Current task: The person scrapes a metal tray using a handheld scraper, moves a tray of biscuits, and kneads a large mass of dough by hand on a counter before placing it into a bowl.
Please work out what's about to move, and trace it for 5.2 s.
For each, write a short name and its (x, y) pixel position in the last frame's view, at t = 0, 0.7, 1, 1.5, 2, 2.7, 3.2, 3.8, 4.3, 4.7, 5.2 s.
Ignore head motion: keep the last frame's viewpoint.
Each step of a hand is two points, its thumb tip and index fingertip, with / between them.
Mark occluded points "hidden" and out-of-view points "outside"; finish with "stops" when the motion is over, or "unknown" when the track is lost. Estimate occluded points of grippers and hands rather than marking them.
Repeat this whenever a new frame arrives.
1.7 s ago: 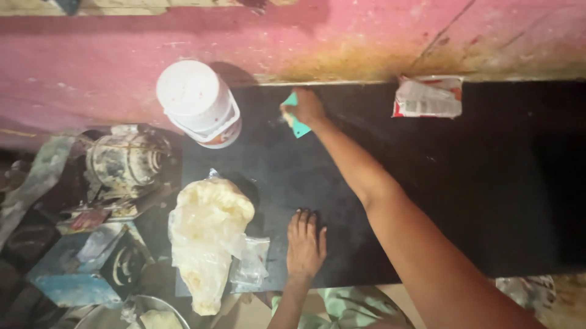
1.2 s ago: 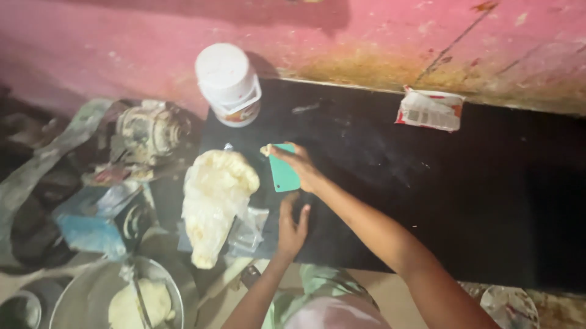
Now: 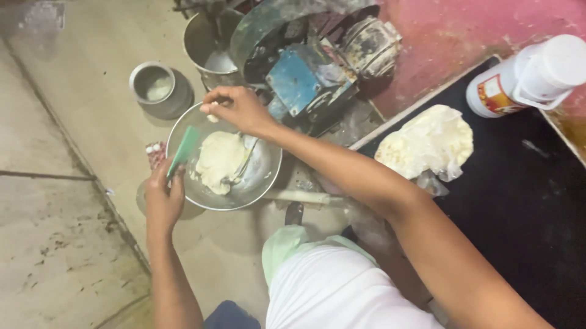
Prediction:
green plastic scraper: (183, 151) (295, 118) (553, 131) outside hidden hidden hidden hidden hidden hidden hidden
left hand: (186, 169)/(184, 155) (278, 124)/(278, 124) (424, 142)/(427, 134) (513, 165)/(516, 160) (394, 145)/(396, 136) (420, 151)/(422, 139) (352, 154)/(346, 126) (179, 226)/(177, 202) (156, 225)/(108, 206) (168, 190)/(165, 164) (187, 165)/(188, 155)
right hand: (205, 115)/(203, 106) (308, 124)/(306, 109) (542, 147)/(536, 137) outside outside outside (392, 137)/(383, 123) (279, 235)/(272, 222) (304, 221)/(309, 219) (220, 191)/(217, 174) (210, 166)/(204, 154)

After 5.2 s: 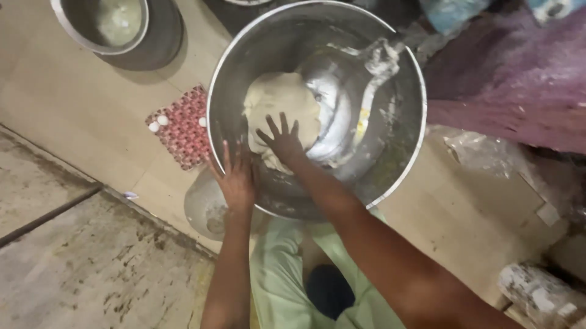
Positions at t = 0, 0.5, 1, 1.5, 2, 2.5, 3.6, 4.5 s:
left hand: (254, 164)/(248, 147) (255, 162)/(250, 153) (249, 162)/(246, 150) (254, 163)/(249, 156) (252, 158)/(246, 151) (254, 158)/(248, 150) (256, 155)/(251, 149) (277, 141)/(274, 115)
right hand: (276, 145)/(260, 128) (295, 178)/(287, 169) (262, 133)/(257, 127) (316, 185)/(319, 172) (309, 164)/(308, 168) (351, 145)/(341, 146) (292, 156)/(281, 144) (292, 149)/(289, 123)

